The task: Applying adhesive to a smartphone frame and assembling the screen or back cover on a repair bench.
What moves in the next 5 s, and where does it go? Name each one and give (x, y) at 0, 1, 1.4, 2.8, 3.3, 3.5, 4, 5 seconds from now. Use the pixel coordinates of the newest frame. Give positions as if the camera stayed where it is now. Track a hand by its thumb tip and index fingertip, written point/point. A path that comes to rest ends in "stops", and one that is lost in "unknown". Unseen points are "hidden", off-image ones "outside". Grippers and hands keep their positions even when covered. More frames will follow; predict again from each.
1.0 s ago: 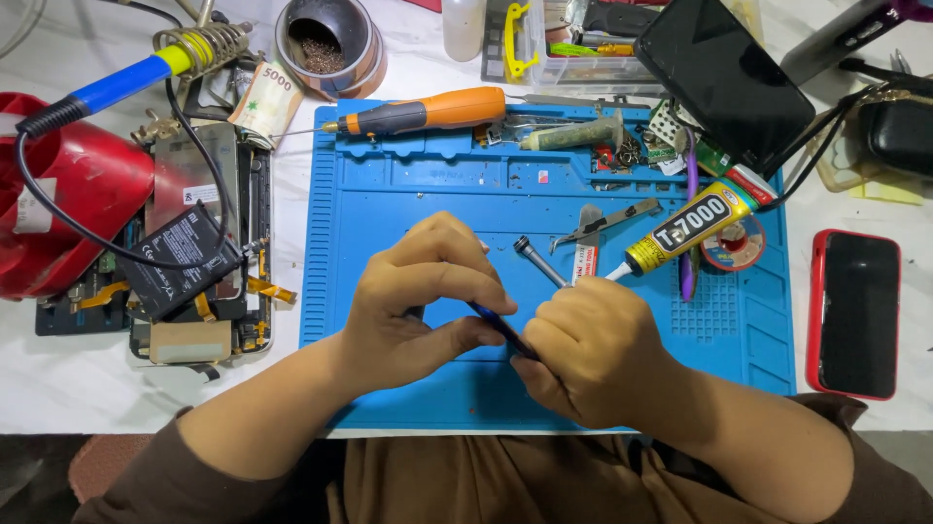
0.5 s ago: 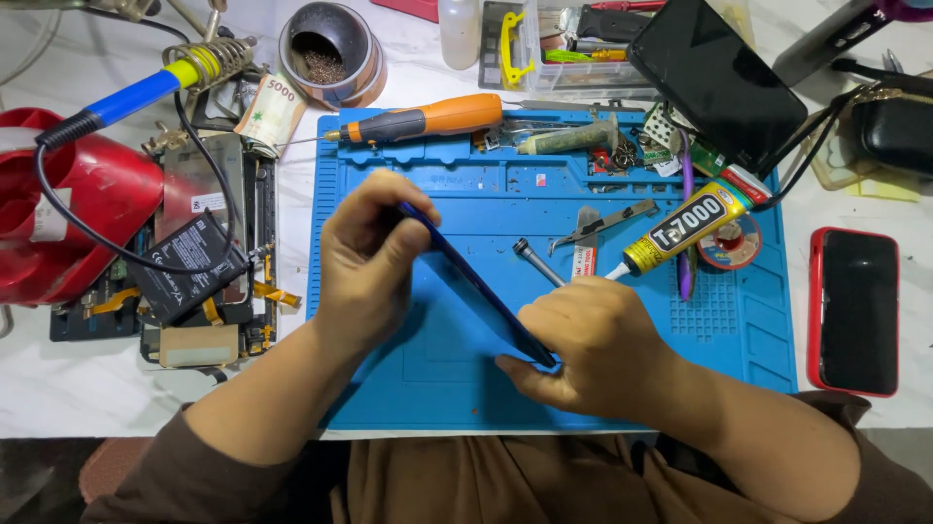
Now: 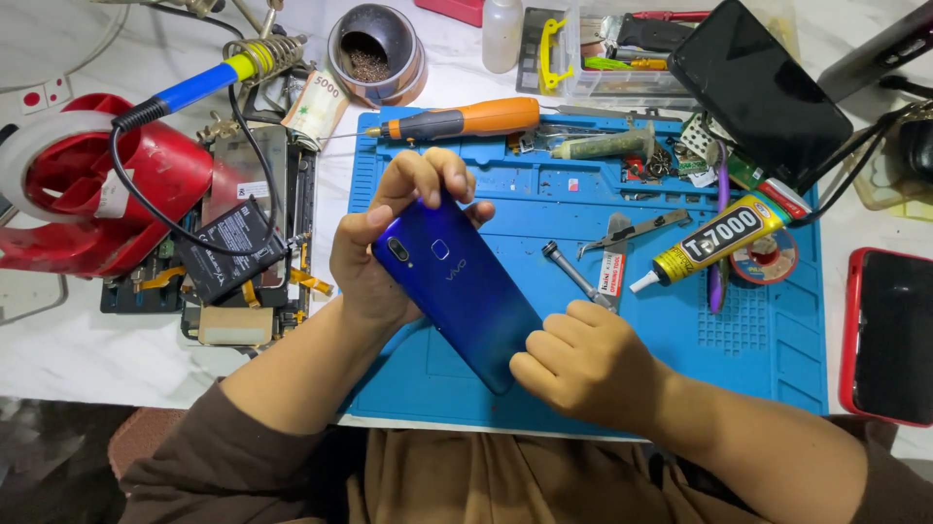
blue Vivo smartphone: (461, 291) (528, 268) (526, 256) (447, 167) (448, 172) (455, 177) (503, 246) (501, 367)
translucent patterned phone case: (875, 175) (875, 175) (875, 175) (875, 175) (914, 177) outside (774, 297) (517, 353)
black zippered pouch: (918, 151) (918, 151) (918, 151) outside outside outside outside outside
left hand: (388, 216)/(424, 204) (466, 221)/(490, 177) (492, 220)/(466, 201) (473, 204)/(446, 147) (468, 212)/(447, 148) (473, 212)/(459, 152) (489, 254)/(543, 199) (479, 355)/(565, 361)
right hand: (537, 333)/(561, 381) (561, 327)/(616, 353) (555, 308)/(598, 327) (896, 177)/(914, 167) outside outside outside/(931, 155) (614, 306)/(616, 282)

